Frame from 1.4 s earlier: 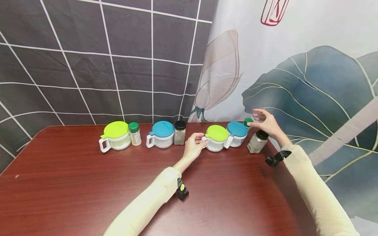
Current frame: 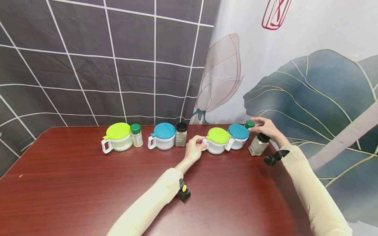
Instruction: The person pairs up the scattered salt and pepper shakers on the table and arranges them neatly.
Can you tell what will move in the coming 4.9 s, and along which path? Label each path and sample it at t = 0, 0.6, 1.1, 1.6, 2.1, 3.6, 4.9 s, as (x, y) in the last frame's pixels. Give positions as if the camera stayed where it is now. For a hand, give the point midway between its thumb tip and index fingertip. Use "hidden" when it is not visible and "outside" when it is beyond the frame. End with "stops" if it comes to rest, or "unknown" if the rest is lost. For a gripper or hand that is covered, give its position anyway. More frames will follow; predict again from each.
white seasoning pot with lime green lid: (217, 140) (217, 141) (217, 141) (217, 141) (216, 141) (213, 141) (205, 144)
shaker with green cap: (249, 126) (249, 126) (250, 126) (250, 127) (251, 126) (255, 123) (257, 124)
left hand: (209, 141) (209, 142) (209, 142) (209, 142) (209, 141) (204, 141) (196, 144)
right hand: (253, 124) (253, 125) (252, 125) (252, 126) (255, 123) (260, 118) (263, 117)

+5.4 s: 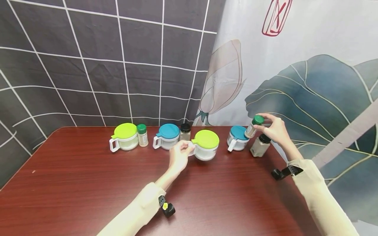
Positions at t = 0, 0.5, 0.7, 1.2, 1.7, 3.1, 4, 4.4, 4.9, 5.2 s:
white seasoning pot with lime green lid: (206, 145) (201, 146) (200, 147) (196, 148) (192, 149) (176, 155) (161, 157) (152, 159) (146, 160) (141, 161)
shaker with green cap: (254, 127) (249, 128) (247, 130) (241, 133) (237, 133) (217, 143) (204, 145) (199, 148) (191, 149) (186, 150)
left hand: (195, 145) (191, 147) (189, 147) (185, 149) (181, 150) (164, 156) (148, 160) (139, 163) (132, 164) (126, 165)
right hand: (260, 120) (255, 122) (253, 123) (247, 126) (241, 127) (221, 137) (208, 140) (203, 143) (194, 144) (189, 144)

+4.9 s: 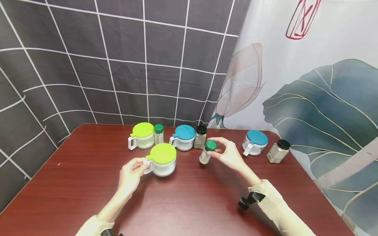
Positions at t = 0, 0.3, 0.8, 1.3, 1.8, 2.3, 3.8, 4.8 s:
white seasoning pot with lime green lid: (163, 159) (158, 160) (151, 159) (146, 157) (146, 154) stops
shaker with green cap: (207, 151) (203, 152) (195, 151) (187, 150) (179, 148) (174, 148) (163, 148) (162, 150)
left hand: (149, 163) (144, 163) (136, 163) (131, 161) (132, 158) stops
right hand: (210, 146) (205, 146) (198, 146) (189, 145) (182, 143) (176, 142) (163, 143) (163, 144)

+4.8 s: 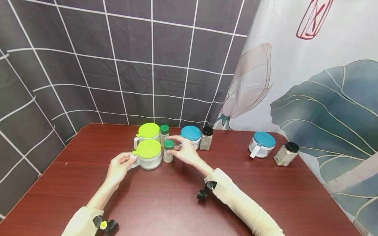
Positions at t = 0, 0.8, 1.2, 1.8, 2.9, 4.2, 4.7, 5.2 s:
left hand: (135, 157) (137, 154) (137, 153) (135, 153) (129, 144) (159, 135) (173, 136) (187, 140)
right hand: (169, 145) (169, 146) (169, 146) (167, 148) (168, 146) (185, 144) (195, 142) (203, 142)

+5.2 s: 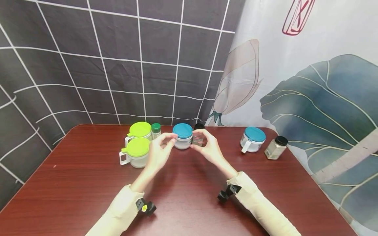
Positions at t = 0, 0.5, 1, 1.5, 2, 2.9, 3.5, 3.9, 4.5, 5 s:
left hand: (177, 138) (186, 142) (196, 146) (202, 147) (204, 148) (217, 150) (224, 149) (229, 148) (235, 145) (239, 143)
right hand: (194, 140) (205, 141) (215, 142) (223, 145) (233, 144) (248, 145) (259, 144) (268, 142) (279, 141) (286, 139)

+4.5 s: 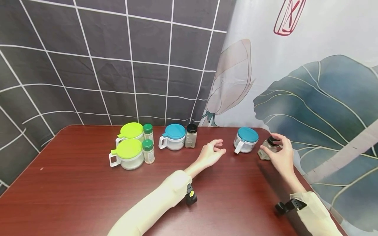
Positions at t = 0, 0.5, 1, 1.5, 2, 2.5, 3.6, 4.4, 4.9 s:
white seasoning pot with blue lid: (246, 140) (246, 140) (246, 140) (246, 140) (246, 140) (247, 139) (240, 143) stops
left hand: (227, 145) (231, 143) (235, 143) (237, 146) (242, 147) (244, 148) (235, 143) stops
right hand: (271, 141) (278, 140) (281, 140) (279, 142) (279, 144) (279, 145) (273, 145) stops

